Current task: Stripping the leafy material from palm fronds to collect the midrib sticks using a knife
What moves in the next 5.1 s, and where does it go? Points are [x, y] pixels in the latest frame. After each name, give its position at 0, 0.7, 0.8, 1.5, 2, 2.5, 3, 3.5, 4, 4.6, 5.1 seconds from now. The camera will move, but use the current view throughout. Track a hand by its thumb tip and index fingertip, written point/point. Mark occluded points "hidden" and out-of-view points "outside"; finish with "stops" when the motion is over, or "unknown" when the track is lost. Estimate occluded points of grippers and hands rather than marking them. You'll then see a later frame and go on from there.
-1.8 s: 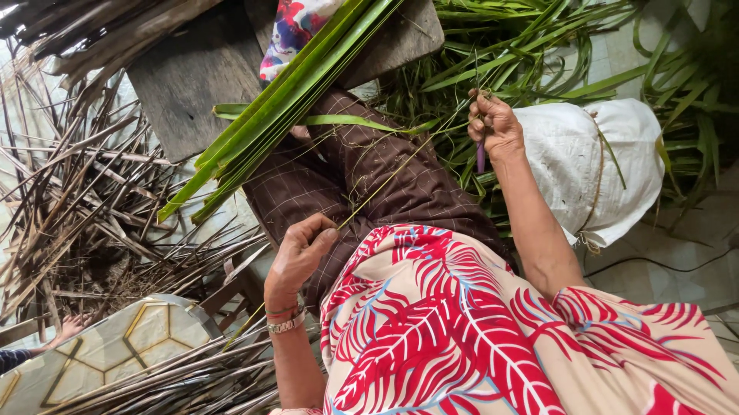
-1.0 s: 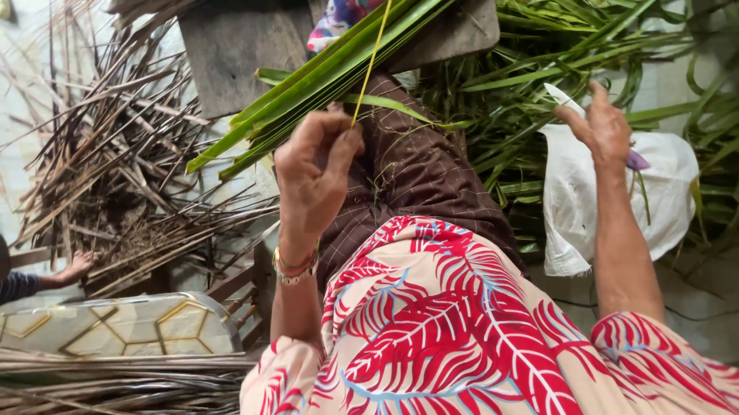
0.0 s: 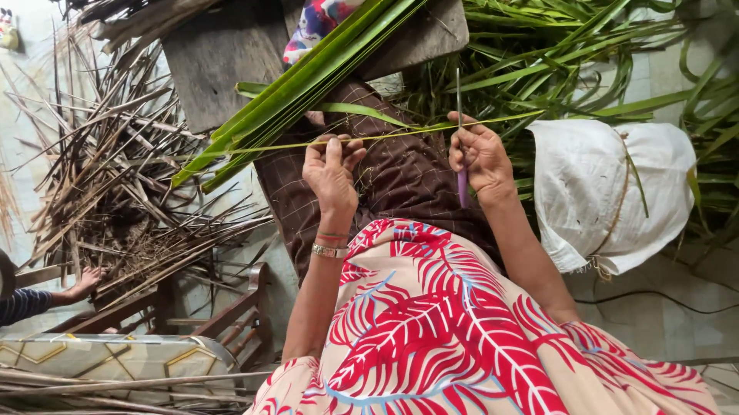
small knife with purple handle: [461, 141] [463, 147] [461, 155] [486, 139] [582, 115] [469, 143] [568, 119] [469, 140] [515, 137] [489, 134] [443, 156]
thin yellow-green palm midrib: [364, 138] [366, 156] [367, 162] [374, 172] [370, 174] [372, 169] [370, 169] [372, 166] [365, 168] [354, 177] [361, 173]
left hand: [330, 139]/[329, 137] [429, 147]/[426, 141] [429, 148]/[426, 146] [421, 154]/[421, 160] [412, 155]/[412, 160] [422, 148]/[416, 152] [421, 152]/[416, 154] [425, 148]/[418, 151] [417, 147]/[413, 149] [403, 155]/[401, 160] [408, 155]/[409, 160]
right hand: [460, 130]/[454, 116] [459, 151]/[459, 138] [458, 151]/[458, 141] [485, 131]/[488, 124] [572, 97]/[585, 92] [465, 138]/[463, 130] [559, 106]/[566, 103] [466, 136]/[463, 127] [511, 116]/[511, 104] [486, 120]/[484, 115] [442, 149]/[440, 142]

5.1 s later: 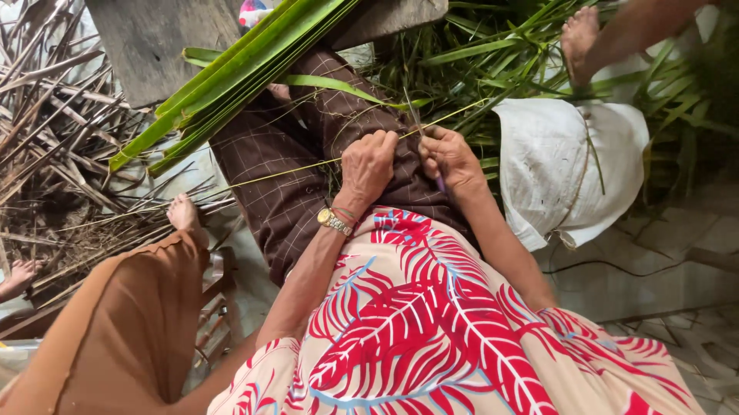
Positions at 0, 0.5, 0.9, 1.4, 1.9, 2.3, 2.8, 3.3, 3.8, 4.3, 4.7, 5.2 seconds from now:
small knife with purple handle: [425, 142] [478, 129] [468, 123] [441, 133] [469, 119] [535, 121] [475, 134] [404, 157] [409, 148] [392, 143] stops
thin yellow-green palm midrib: [339, 159] [346, 160] [349, 153] [352, 147] [344, 156] [317, 166] [109, 212] [127, 249] hidden hidden hidden hidden
left hand: [389, 141]/[391, 146] [393, 149]/[398, 150] [400, 144]/[403, 147] [404, 132]/[401, 134] [402, 133]/[404, 137] [392, 136]/[392, 131] [121, 149]/[119, 140] [124, 240]/[116, 232] [223, 214]/[224, 210] [231, 111]/[225, 99] [260, 109]/[248, 103] [244, 102]/[246, 101]
right hand: [424, 134]/[422, 127] [476, 114]/[469, 110] [469, 110]/[463, 104] [438, 134]/[435, 117] [471, 110]/[462, 102] [538, 103]/[535, 100] [470, 127]/[468, 119] [402, 158]/[400, 149] [406, 147]/[406, 143] [392, 153]/[392, 150] [395, 151]/[396, 148] [399, 151]/[400, 149]

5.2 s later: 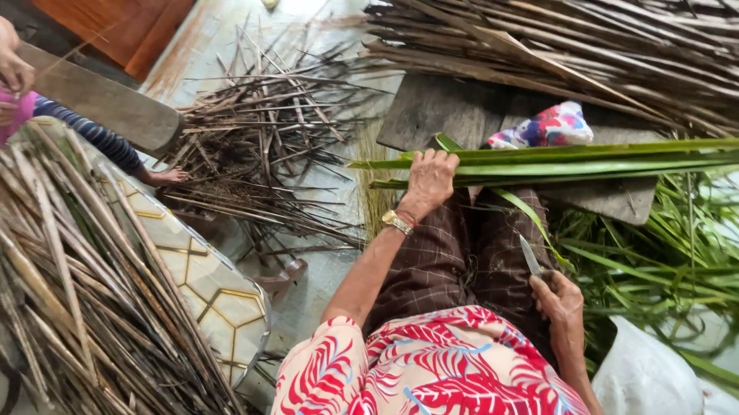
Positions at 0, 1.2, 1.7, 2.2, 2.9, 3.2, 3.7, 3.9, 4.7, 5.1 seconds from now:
long green palm leaflet with midrib: hidden hidden hidden hidden hidden hidden hidden [570, 153] [639, 195] [662, 205]
left hand: [445, 166]/[448, 166] [457, 176]/[454, 161] [455, 173]/[456, 165] [458, 177]/[461, 162] [468, 169]/[458, 168] [457, 159]/[455, 160] [450, 159]/[461, 146] [454, 159]/[465, 149] [507, 203]/[507, 202] [524, 221]/[524, 220]
right hand: [535, 281]/[533, 280] [531, 275]/[530, 272] [530, 277]/[530, 274] [530, 274]/[529, 272] [536, 272]/[534, 269] [535, 269]/[534, 268] [534, 269]/[533, 268] [534, 270]/[533, 267] [540, 273]/[543, 262] [536, 276]/[539, 269]

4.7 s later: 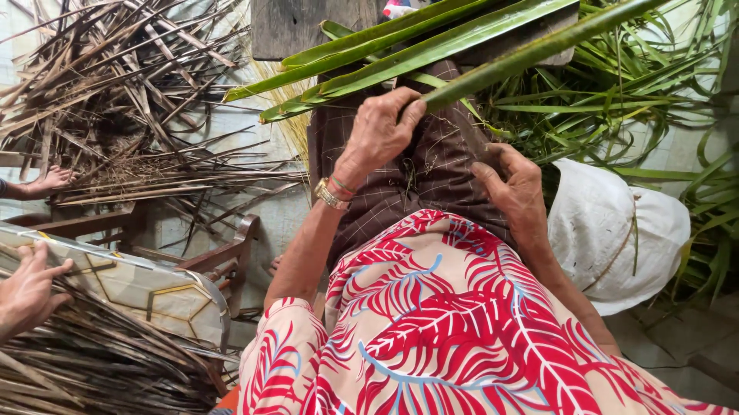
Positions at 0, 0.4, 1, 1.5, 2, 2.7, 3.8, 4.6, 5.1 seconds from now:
small knife with purple handle: [480, 156] [477, 160] [479, 169] [494, 144] [552, 119] [643, 129] [539, 164] [545, 186] [552, 186]
long green palm leaflet with midrib: [554, 43] [580, 46] [601, 55] [603, 73] [576, 92] [556, 109] [594, 101] [517, 114] [506, 79]
left hand: [420, 105]/[420, 103] [443, 119]/[443, 117] [448, 130]/[446, 133] [451, 155]/[449, 157] [409, 165]/[412, 151] [344, 146]/[344, 146] [527, 156]/[533, 147] [541, 135]/[551, 141] [521, 103]/[534, 101]
right hand: [476, 168]/[476, 155] [472, 174]/[474, 165] [480, 181]/[474, 177] [493, 149]/[493, 144] [547, 123]/[548, 122] [646, 115]/[647, 115] [541, 148]/[529, 152] [556, 150]/[561, 161] [557, 168]/[557, 172]

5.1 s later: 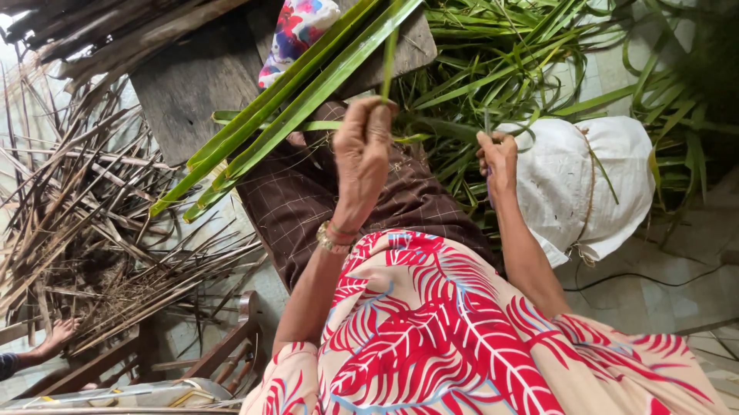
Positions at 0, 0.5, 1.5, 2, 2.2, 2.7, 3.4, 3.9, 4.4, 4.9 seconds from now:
small knife with purple handle: [488, 152] [432, 160] [412, 197] [420, 169] [418, 164] [424, 167] stops
long green palm leaflet with midrib: [387, 86] [472, 72] [474, 63] [464, 63] [458, 73] [442, 97] [423, 135] [389, 169] [365, 194] [363, 193]
left hand: [382, 114]/[394, 106] [412, 165]/[413, 157] [392, 178]/[394, 179] [406, 158]/[406, 159] [403, 158]/[405, 158] [386, 186]/[389, 189] [398, 165]/[399, 166] [353, 200]/[354, 199] [360, 200]/[360, 202] [391, 173]/[392, 174]
right hand: [484, 135]/[488, 137] [429, 159]/[430, 143] [407, 191]/[404, 172] [417, 166]/[417, 149] [415, 164]/[416, 150] [417, 160]/[417, 149] [416, 156]/[418, 149] stops

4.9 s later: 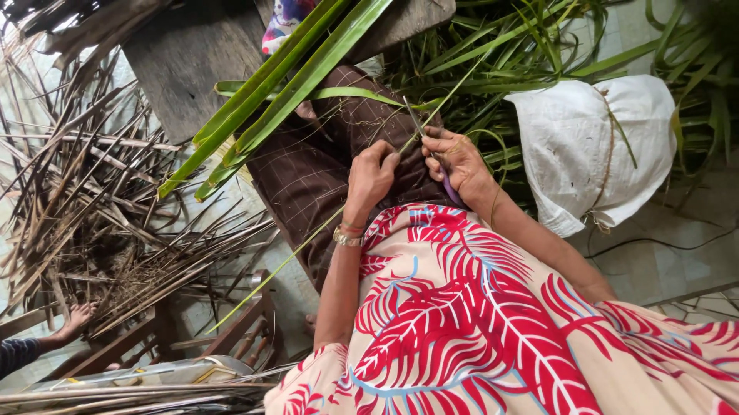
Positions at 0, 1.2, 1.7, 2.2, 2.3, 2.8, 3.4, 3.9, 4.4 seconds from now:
small knife with purple handle: [431, 149] [411, 157] [508, 96] [452, 123] [433, 135] [433, 144] [415, 155] [415, 157] [413, 148]
long green palm leaflet with midrib: [367, 182] [328, 200] [361, 186] [381, 167] [385, 163] [414, 141] [456, 69] [454, 65] [451, 68]
left hand: [396, 160]/[397, 161] [358, 148]/[360, 146] [359, 186]/[361, 185] [382, 166]/[385, 166] [386, 165]/[389, 166] [392, 161]/[397, 160] [398, 146]/[406, 149] [397, 145]/[404, 144] [395, 156]/[400, 161]
right hand: [421, 138]/[422, 131] [405, 156]/[397, 122] [496, 89]/[496, 77] [444, 115]/[445, 102] [427, 131]/[428, 119] [429, 141]/[429, 131] [413, 159]/[411, 140] [411, 160]/[408, 139] [412, 152]/[412, 139]

